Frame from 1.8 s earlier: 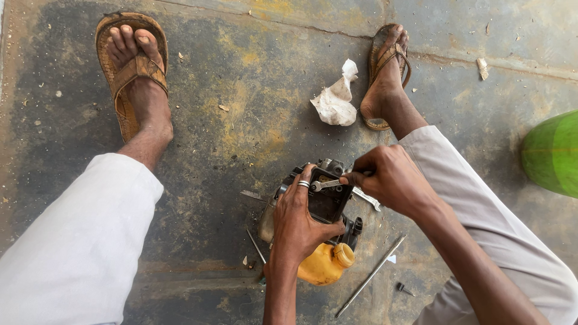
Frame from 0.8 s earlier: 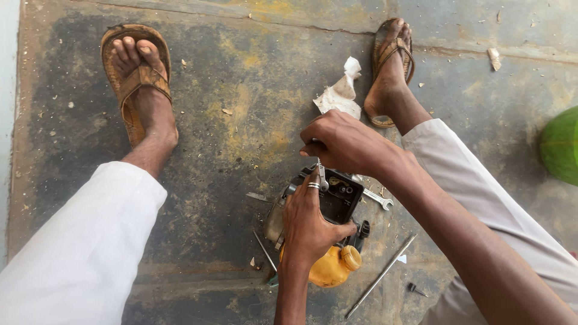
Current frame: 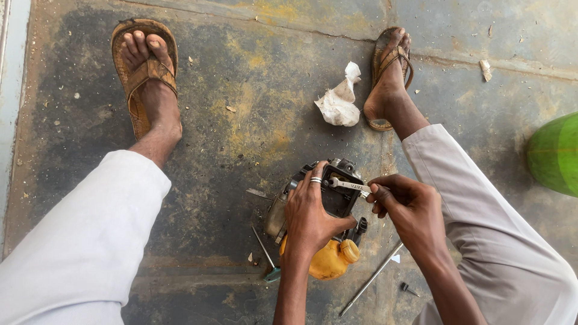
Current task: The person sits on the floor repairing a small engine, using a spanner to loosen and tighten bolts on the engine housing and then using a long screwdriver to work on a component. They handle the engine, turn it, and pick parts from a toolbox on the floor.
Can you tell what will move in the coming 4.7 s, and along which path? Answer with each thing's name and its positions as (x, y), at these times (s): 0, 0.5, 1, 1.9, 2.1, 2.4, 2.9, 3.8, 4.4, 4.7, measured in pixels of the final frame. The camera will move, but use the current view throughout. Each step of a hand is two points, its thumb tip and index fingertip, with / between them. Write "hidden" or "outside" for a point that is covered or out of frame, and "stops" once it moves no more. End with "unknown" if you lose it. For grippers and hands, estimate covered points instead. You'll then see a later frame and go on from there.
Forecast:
small silver spanner: (352, 186) (351, 185) (344, 192) (334, 162) (345, 169) (361, 181) (357, 182) (352, 189) stops
left hand: (351, 222)/(322, 160) (352, 219)/(320, 158) (355, 218)/(320, 158) (355, 226)/(326, 162) (354, 227)/(329, 162) (357, 227)/(329, 162) (357, 224)/(329, 161) (357, 225)/(331, 161) stops
right hand: (375, 189)/(371, 183) (373, 189)/(370, 184) (361, 203)/(359, 204) (328, 145)/(332, 131) (370, 152)/(381, 145) (383, 172)/(394, 172) (379, 177)/(390, 178) (363, 186)/(375, 185) (366, 183)/(372, 180) (366, 184)/(372, 181)

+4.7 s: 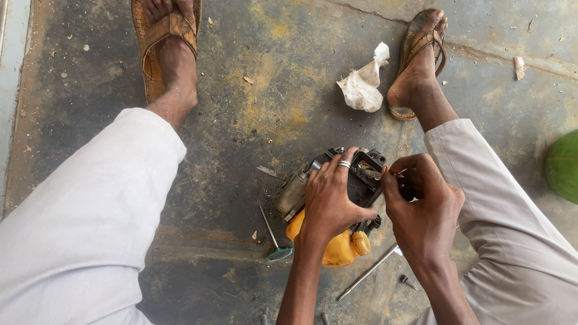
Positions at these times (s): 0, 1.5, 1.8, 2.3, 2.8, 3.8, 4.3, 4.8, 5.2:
small silver spanner: (371, 174) (376, 177) (380, 176) (395, 173) (413, 169) (379, 206) (366, 212) stops
left hand: (372, 216)/(353, 147) (379, 218)/(358, 147) (381, 219)/(359, 148) (381, 217)/(357, 146) (358, 176)/(360, 165) (348, 173)/(346, 161) (350, 169)/(345, 165) (354, 170)/(350, 163) (358, 171)/(353, 160)
right hand: (389, 174)/(396, 170) (379, 176)/(381, 173) (382, 179)/(381, 180) (393, 188)/(367, 167) (422, 177)/(416, 164) (398, 202)/(400, 212) (392, 175)/(390, 170) (371, 182)/(373, 167) (352, 211)/(379, 152)

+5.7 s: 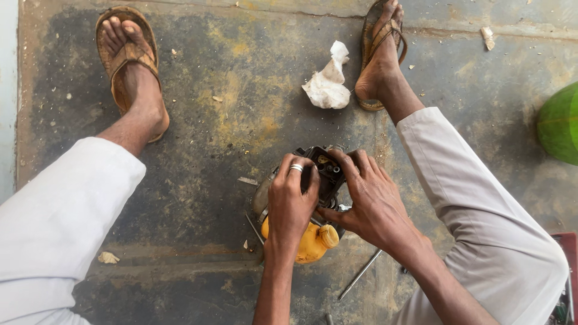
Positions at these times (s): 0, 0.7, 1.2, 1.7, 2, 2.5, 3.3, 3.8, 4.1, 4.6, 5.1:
small engine with yellow fuel tank: (302, 209) (301, 209) (301, 209) (301, 209) (302, 210) (308, 219) (303, 222) (300, 228) (301, 228) (303, 218) (303, 211)
black plastic air filter housing: (326, 174) (326, 177) (325, 178) (323, 178) (325, 177) (329, 179) (339, 182) (332, 185) (331, 185) (325, 175) (326, 172)
left hand: (317, 168)/(312, 162) (315, 169)/(310, 165) (315, 165)/(308, 165) (318, 160)/(310, 153) (319, 150)/(310, 155) (335, 156)/(328, 151) (338, 157)/(331, 143) (334, 160)/(324, 147) (331, 169)/(327, 156) (325, 150)/(318, 144) (321, 155)/(312, 148)
right hand: (316, 214)/(335, 149) (315, 216)/(330, 153) (317, 216)/(330, 152) (313, 214)/(324, 148) (313, 208)/(328, 139) (319, 201)/(334, 136) (322, 200)/(346, 136) (316, 200)/(339, 129) (324, 199)/(331, 146) (317, 201)/(331, 150) (320, 208)/(332, 138)

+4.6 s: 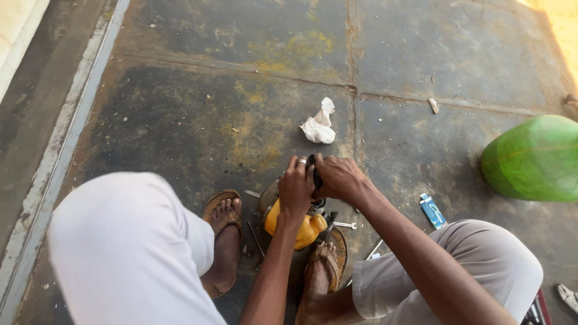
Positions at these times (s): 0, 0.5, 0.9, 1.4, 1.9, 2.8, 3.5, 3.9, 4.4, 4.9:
left hand: (315, 152)/(310, 151) (312, 165)/(306, 163) (305, 169)/(300, 169) (310, 176)/(308, 172) (310, 181)/(312, 174) (312, 178)/(310, 175) (316, 179)/(312, 171) (317, 177)/(311, 168) (310, 181)/(311, 170) (315, 180)/(312, 171)
right hand: (309, 201)/(320, 163) (311, 208)/(320, 156) (306, 207)/(316, 154) (307, 208)/(319, 151) (307, 208)/(320, 150) (314, 213)/(328, 160) stops

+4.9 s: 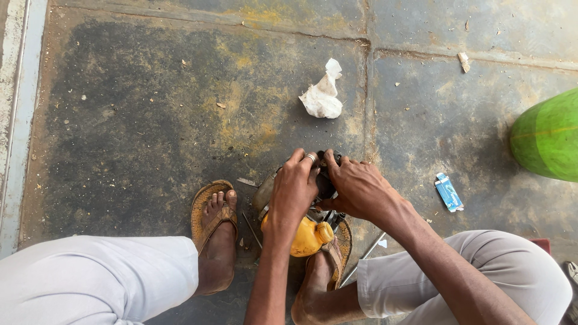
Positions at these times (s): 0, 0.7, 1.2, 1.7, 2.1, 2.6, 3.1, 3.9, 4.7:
black plastic air filter housing: (324, 177) (324, 177) (322, 178) (323, 178) (323, 177) (323, 177) (320, 178) (313, 173) (304, 175)
left hand: (318, 169)/(314, 157) (320, 170)/(313, 156) (317, 170)/(321, 158) (316, 167)/(317, 159) (315, 172)/(318, 161) (312, 172)/(313, 157) (317, 188)/(316, 178) (317, 177)/(307, 152) (318, 214)/(307, 154)
right hand: (319, 212)/(334, 150) (320, 212)/(334, 149) (319, 212)/(335, 150) (320, 213)/(335, 150) (319, 211)/(334, 149) (320, 213)/(334, 150) (319, 211)/(333, 151) (312, 199)/(333, 155) (307, 194)/(329, 155)

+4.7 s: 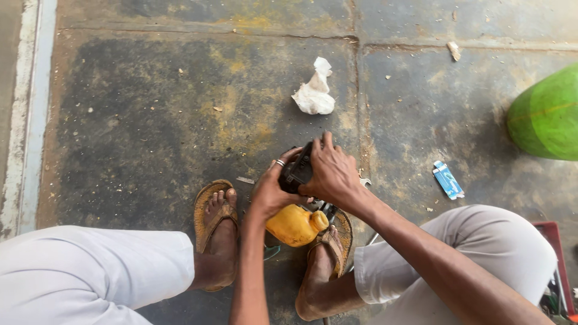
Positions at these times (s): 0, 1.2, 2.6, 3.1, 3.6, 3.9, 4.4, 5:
black plastic air filter housing: (299, 169) (307, 168) (345, 136) (360, 136) (373, 145) (355, 154) (349, 149) (341, 140)
left hand: (314, 206)/(301, 149) (320, 203)/(311, 150) (331, 178)/(310, 143) (336, 165)/(318, 149) (331, 170)/(315, 155) (334, 170)/(317, 155) (332, 167)/(316, 155) (330, 166)/(315, 155)
right hand: (304, 187)/(323, 148) (312, 191)/(323, 143) (336, 163)/(351, 113) (355, 160)/(372, 116) (358, 163)/(383, 127) (332, 165)/(364, 131) (327, 168)/(340, 121) (327, 164)/(339, 123)

